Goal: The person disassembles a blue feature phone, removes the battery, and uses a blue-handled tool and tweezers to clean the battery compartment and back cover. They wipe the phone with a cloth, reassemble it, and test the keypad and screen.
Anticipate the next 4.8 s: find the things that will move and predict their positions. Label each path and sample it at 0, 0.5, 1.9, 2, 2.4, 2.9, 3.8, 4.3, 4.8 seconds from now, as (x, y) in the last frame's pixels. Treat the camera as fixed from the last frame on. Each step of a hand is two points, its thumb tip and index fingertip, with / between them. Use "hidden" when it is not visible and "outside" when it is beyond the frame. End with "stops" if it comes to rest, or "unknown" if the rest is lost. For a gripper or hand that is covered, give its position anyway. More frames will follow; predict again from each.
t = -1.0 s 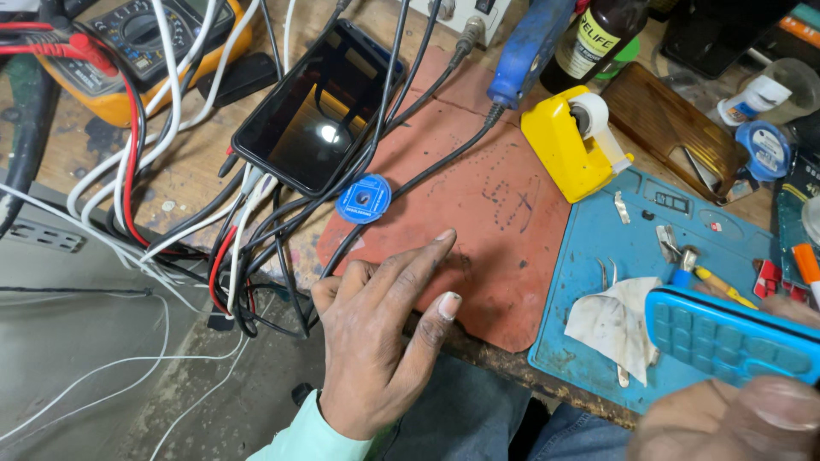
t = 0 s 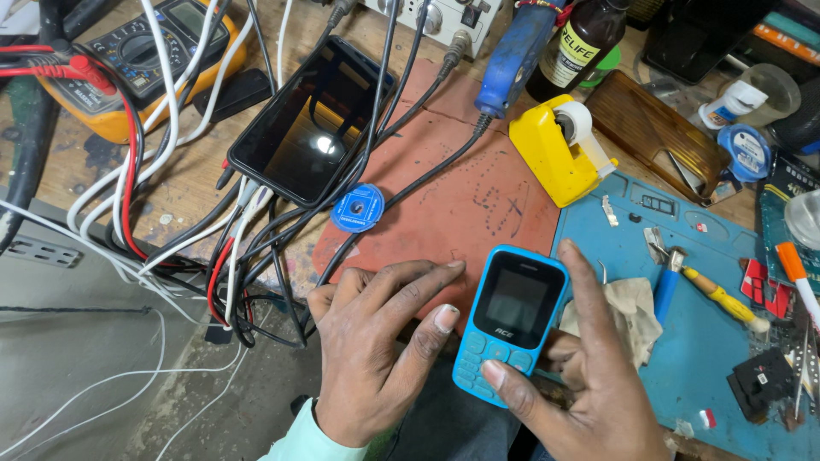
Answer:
blue feature phone: (510, 327) (461, 326) (469, 299) stops
left hand: (455, 314)/(454, 265) (448, 317)/(437, 326) (451, 337)/(444, 296) (450, 338)/(443, 297) (450, 334)/(440, 295) (448, 334)/(439, 299) (446, 344)/(441, 298) stops
right hand: (500, 369)/(567, 251) (497, 360)/(502, 291) (475, 358)/(490, 268) (470, 370)/(492, 265) (467, 374)/(488, 265) (470, 344)/(483, 265) (474, 337)/(487, 272) (475, 333)/(486, 272) (478, 322)/(485, 278)

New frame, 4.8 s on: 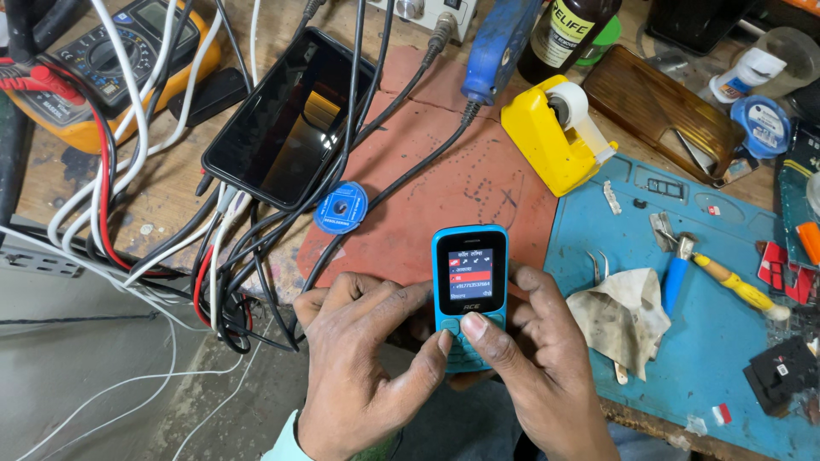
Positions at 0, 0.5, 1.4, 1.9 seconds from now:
blue feature phone: (470, 298) (468, 297) (433, 301) (403, 287)
left hand: (446, 348)/(437, 297) (445, 345)/(437, 295) (416, 313)/(406, 300) (382, 300)/(386, 297)
right hand: (477, 319)/(485, 272) (494, 327)/(494, 266) (485, 335)/(480, 278) unknown

